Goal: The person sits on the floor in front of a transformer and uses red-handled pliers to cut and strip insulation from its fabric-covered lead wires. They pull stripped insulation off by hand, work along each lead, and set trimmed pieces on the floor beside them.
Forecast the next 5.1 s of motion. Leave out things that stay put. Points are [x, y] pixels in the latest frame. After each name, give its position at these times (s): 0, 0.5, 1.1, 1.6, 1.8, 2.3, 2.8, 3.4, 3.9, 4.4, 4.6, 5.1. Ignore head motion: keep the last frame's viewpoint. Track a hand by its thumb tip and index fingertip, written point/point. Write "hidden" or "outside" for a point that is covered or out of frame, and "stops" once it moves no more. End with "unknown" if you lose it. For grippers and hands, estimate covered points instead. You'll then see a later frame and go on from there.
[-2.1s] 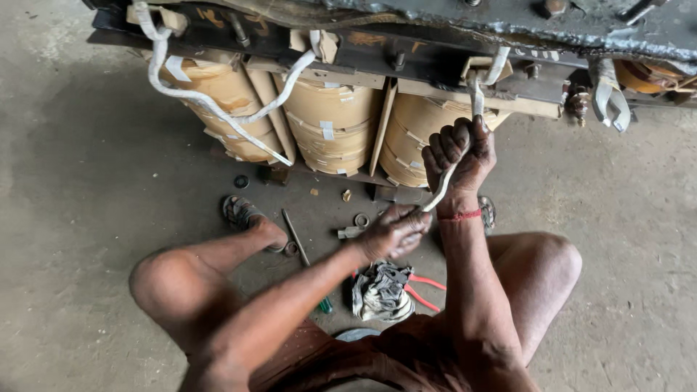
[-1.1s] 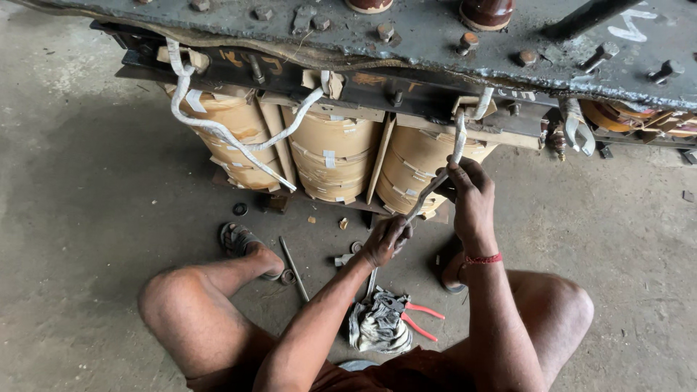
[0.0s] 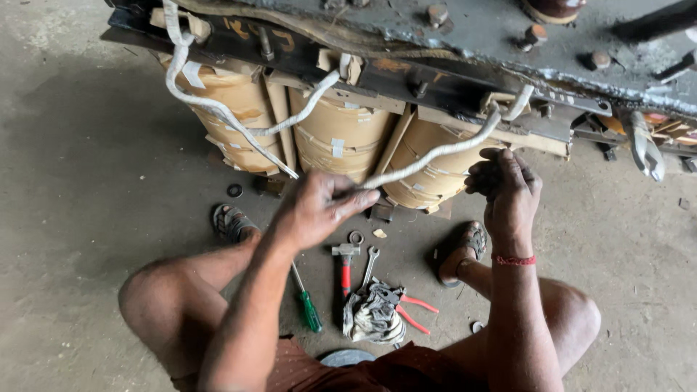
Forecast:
red-handled pliers: [407, 310] [407, 310] [407, 310] [407, 310] [407, 310] [405, 299] [490, 276] outside outside outside outside outside
white fabric-covered lead wire: [433, 155] [402, 91] [400, 101] [370, 171] [476, 153] [564, 143] [638, 115] [653, 111] [623, 105] [616, 103] [610, 99] [601, 91]
left hand: [370, 201]/[353, 214] [340, 89]/[316, 53] [276, 94]/[294, 75] [346, 185]/[368, 164] [431, 192]/[453, 181] [608, 161]/[600, 126] [606, 117]/[656, 98] [620, 110]/[663, 85] [602, 124]/[629, 96] [609, 124]/[636, 96] [691, 98]/outside [576, 134]/[611, 82]
right hand: [506, 153]/[483, 155] [488, 167]/[469, 171] [488, 176]/[471, 181] [431, 299]/[440, 295] [395, 315]/[408, 302] [430, 246]/[438, 238] [498, 299]/[462, 278] [630, 336]/[612, 248] outside outside outside outside

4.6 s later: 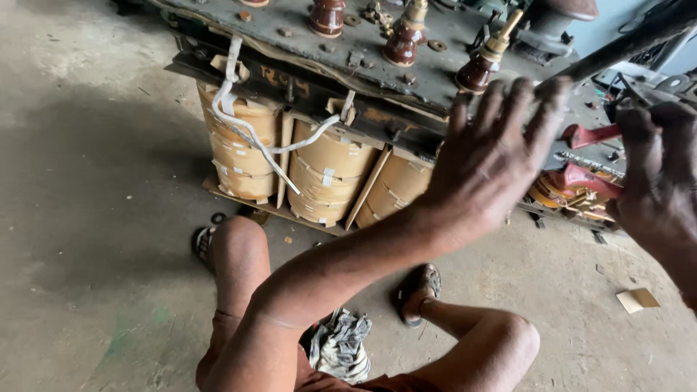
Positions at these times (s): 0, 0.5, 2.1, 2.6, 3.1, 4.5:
red-handled pliers: [572, 155] [565, 142] hidden hidden hidden [592, 219]
white fabric-covered lead wire: [501, 141] [499, 141] hidden hidden hidden [473, 176]
left hand: [534, 140]/[565, 75] [488, 162]/[505, 138] unknown
right hand: [601, 169]/[623, 118] [588, 155]/[639, 87] unknown

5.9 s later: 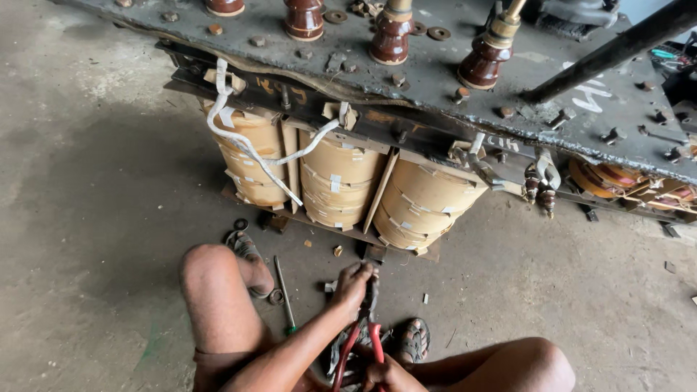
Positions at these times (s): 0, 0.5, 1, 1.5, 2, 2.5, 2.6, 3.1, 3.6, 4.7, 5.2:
red-handled pliers: [365, 324] [459, 278] [465, 255] [462, 259] [468, 277] [470, 246] [469, 253] [474, 262] [468, 262] [490, 254] [442, 268]
white fabric-covered lead wire: hidden [481, 173] [481, 173] [471, 178] [480, 173] [480, 173] [483, 175] [471, 177] [481, 177] hidden [461, 168]
left hand: [373, 257]/[377, 266] [466, 256]/[482, 228] [469, 222]/[482, 204] [512, 240]/[490, 258] [488, 262]/[502, 269] [510, 211]/[524, 245] [531, 223]/[523, 253] [503, 259]/[514, 227] [459, 219]/[479, 226] [491, 226]/[504, 271] [506, 209]/[468, 252]
right hand: [372, 381]/[347, 355] [472, 362]/[401, 299] [479, 339]/[408, 284] [456, 321]/[429, 292] [479, 338]/[431, 273] [477, 290]/[419, 290] [478, 305]/[419, 297] [473, 316]/[433, 271] [466, 331]/[444, 278] [498, 288]/[471, 252] [430, 320]/[383, 294]

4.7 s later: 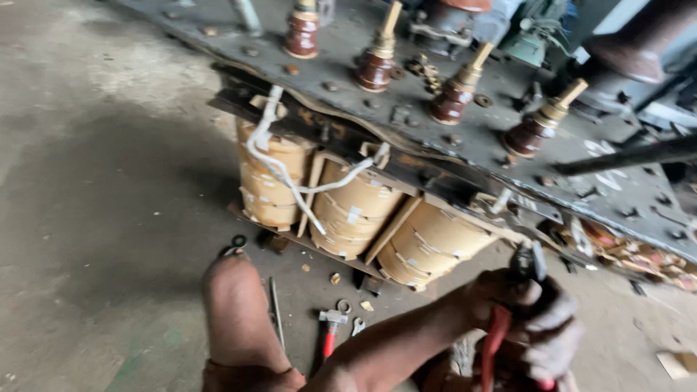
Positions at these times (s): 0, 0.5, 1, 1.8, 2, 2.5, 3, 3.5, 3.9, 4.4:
red-handled pliers: [516, 309] [472, 318] [487, 301] [491, 308] [489, 305] [474, 318] [472, 307] [476, 291] [481, 295] [487, 291]
left hand: [534, 287]/[542, 330] [543, 273]/[504, 307] [516, 279]/[522, 270] [518, 277]/[516, 269] [514, 273]/[514, 266] [543, 291]/[505, 313] [531, 304]/[516, 287] [531, 264]/[508, 280] [513, 286]/[513, 263] [545, 284]/[516, 285]
right hand: [515, 341]/[487, 302] [452, 367]/[404, 335] [484, 352]/[431, 316] [516, 367]/[430, 339] [521, 366]/[429, 346] [455, 384]/[423, 357] [469, 350]/[423, 340] [473, 345]/[429, 298] [491, 358]/[417, 335] [474, 342]/[432, 320]

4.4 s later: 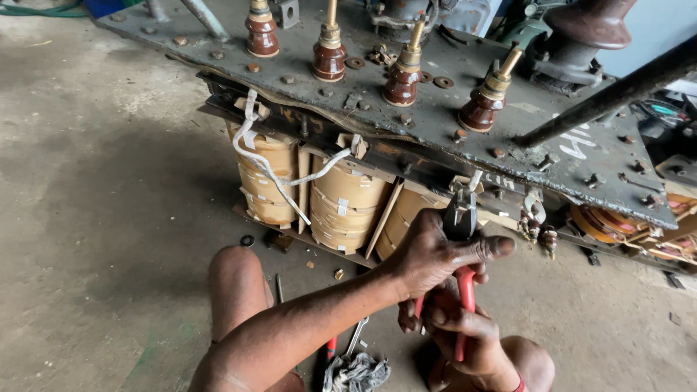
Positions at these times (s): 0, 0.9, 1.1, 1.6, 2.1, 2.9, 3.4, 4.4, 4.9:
red-handled pliers: [453, 267] [461, 268] [457, 266] [451, 292] [460, 273] [468, 270] [420, 317] [351, 351] [360, 348]
white fabric-covered lead wire: [461, 192] [475, 195] [473, 194] [463, 201] [468, 180] [474, 188] [467, 195] stops
white fabric-covered lead wire: [316, 175] [316, 175] [316, 175] [316, 175] [316, 175] [316, 175] [316, 175] [316, 175] [294, 190]
white fabric-covered lead wire: [262, 161] [262, 161] [262, 161] [262, 161] [262, 161] [262, 161] [262, 161] [199, 138] [204, 141]
left hand: [499, 253]/[477, 258] [483, 216]/[481, 232] [480, 209]/[476, 230] [516, 270]/[484, 294] [497, 267]/[492, 280] [505, 210]/[503, 237] [443, 287]/[456, 291] [150, 138]/[188, 168] [208, 149]/[233, 160]
right hand: [443, 318]/[408, 300] [472, 335]/[409, 281] [461, 315]/[405, 280] [453, 340]/[413, 321] [443, 324]/[421, 299] [487, 324]/[450, 312] [402, 334]/[387, 325] [341, 352]/[326, 371] [354, 347]/[339, 357]

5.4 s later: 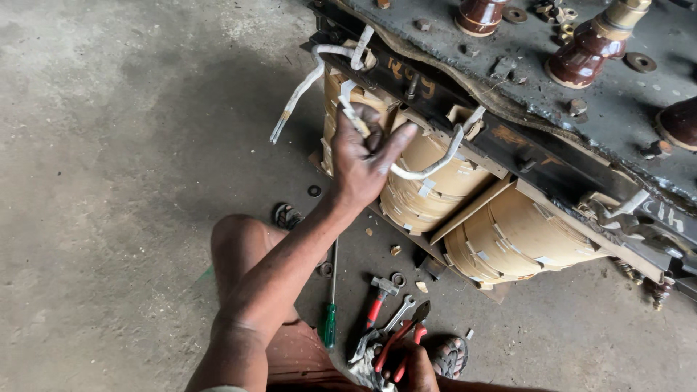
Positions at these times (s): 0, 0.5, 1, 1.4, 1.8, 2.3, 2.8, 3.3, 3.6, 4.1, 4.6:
red-handled pliers: [405, 338] [407, 333] [411, 336] [409, 342] [402, 335] [400, 337] [395, 334] [392, 326] [396, 329] [395, 319] [387, 320]
white fabric-covered lead wire: [401, 173] [446, 177] [412, 146] [409, 119] [407, 106] [425, 176] [418, 196] [416, 197] [412, 209] [419, 215] [423, 216]
left hand: [408, 129]/[378, 118] [517, 268]/[507, 217] [406, 91]/[428, 109] [416, 54]/[431, 73] [403, 78]/[419, 62] [384, 170]/[427, 182] [443, 198]/[418, 177] [411, 243]/[417, 189] [405, 220]/[394, 175] [366, 262]/[374, 260] [370, 264]/[376, 266]
right hand: [400, 333]/[379, 341] [400, 333]/[381, 335] [403, 335]/[386, 339] [401, 345]/[387, 346] [392, 336]/[377, 336] [393, 341]/[377, 344] [388, 338]/[373, 346] [382, 339]/[369, 338] [384, 343]/[374, 337] [379, 352]/[386, 332] [375, 357]/[391, 305]

